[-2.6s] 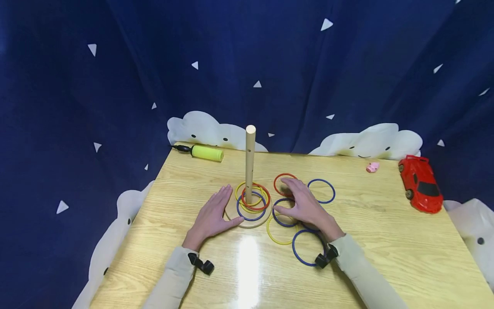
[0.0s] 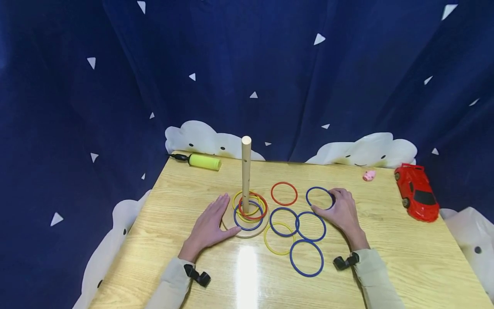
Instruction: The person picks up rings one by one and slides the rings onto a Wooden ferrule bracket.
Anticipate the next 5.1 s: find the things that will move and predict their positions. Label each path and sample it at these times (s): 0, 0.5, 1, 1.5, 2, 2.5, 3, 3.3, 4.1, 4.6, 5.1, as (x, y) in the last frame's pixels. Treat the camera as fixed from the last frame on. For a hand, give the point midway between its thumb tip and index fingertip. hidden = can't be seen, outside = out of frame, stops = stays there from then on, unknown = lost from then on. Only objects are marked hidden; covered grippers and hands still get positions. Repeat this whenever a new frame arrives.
blue plastic ring: (320, 199) (320, 198) (317, 193) (314, 174) (303, 150) (275, 143) (249, 161) (245, 182) (241, 209) stops
right hand: (323, 200) (323, 200) (321, 194) (318, 176) (307, 155) (279, 147) (254, 163) (249, 183) (244, 207) (263, 209) (299, 235)

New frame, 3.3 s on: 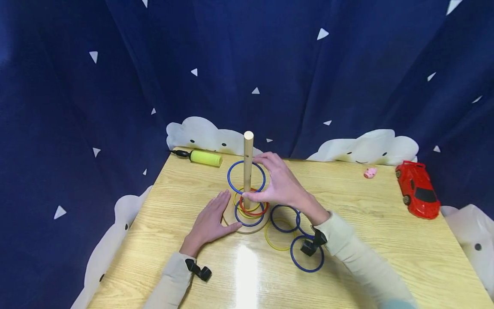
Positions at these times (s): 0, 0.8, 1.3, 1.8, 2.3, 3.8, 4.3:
blue plastic ring: (247, 178) (242, 205) stops
right hand: (251, 179) (245, 204) (265, 205) (300, 231) (313, 251) (312, 258) (312, 251)

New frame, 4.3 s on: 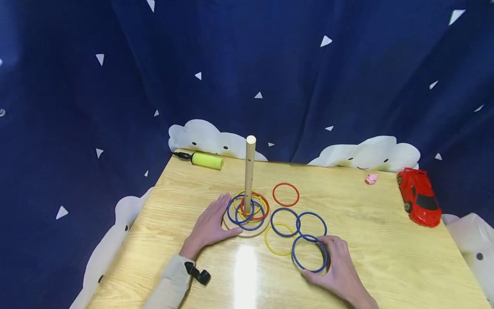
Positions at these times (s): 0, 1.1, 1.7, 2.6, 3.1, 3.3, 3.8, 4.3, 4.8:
blue plastic ring: (310, 254) (291, 191) (273, 152) (253, 177) (251, 199) (250, 200) (246, 202) stops
right hand: (312, 255) (294, 193) (277, 155) (256, 178) (254, 199) (254, 200) (263, 199) (296, 208) (312, 218)

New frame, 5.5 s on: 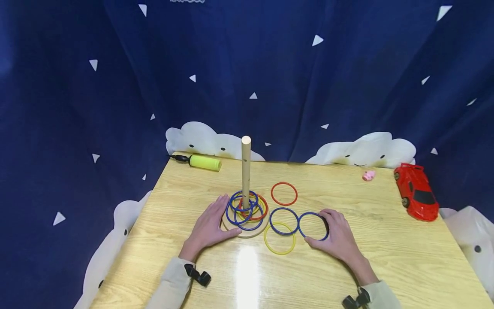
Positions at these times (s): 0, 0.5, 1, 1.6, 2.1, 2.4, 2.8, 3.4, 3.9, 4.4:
blue plastic ring: (313, 227) (315, 227) (314, 228) (318, 223) (305, 181) (294, 161) (269, 142) (251, 167) (252, 199) (251, 212)
right hand: (314, 226) (318, 227) (316, 228) (322, 224) (310, 182) (298, 162) (274, 143) (257, 168) (255, 199) (253, 209)

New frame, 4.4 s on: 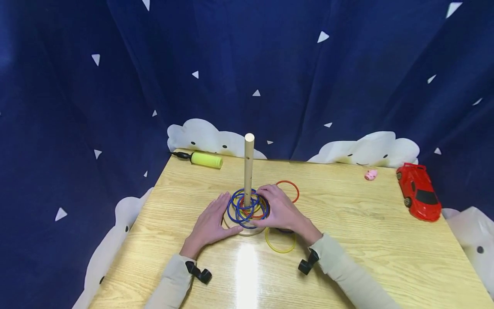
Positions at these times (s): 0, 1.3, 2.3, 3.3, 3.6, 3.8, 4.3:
blue plastic ring: hidden (286, 220) (288, 220) (295, 204) (295, 192) (294, 182) (287, 155)
right hand: (255, 208) (288, 220) (289, 221) (296, 205) (298, 194) (297, 184) (290, 159)

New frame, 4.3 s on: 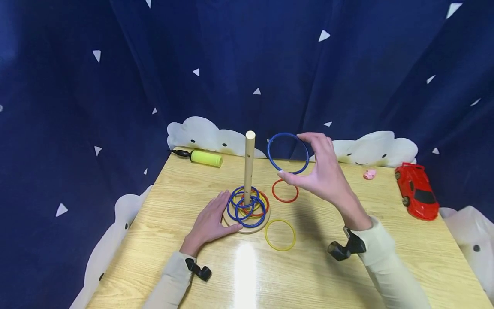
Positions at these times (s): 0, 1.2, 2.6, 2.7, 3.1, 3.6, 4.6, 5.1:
blue plastic ring: (288, 154) (254, 172) (252, 202) stops
red plastic ring: (286, 191) (286, 191) (286, 191) (286, 191) (285, 191) (285, 194) (291, 184) (292, 176)
right hand: (291, 157) (257, 172) (281, 190) (284, 190) (289, 191) (288, 196) (294, 186) (295, 178)

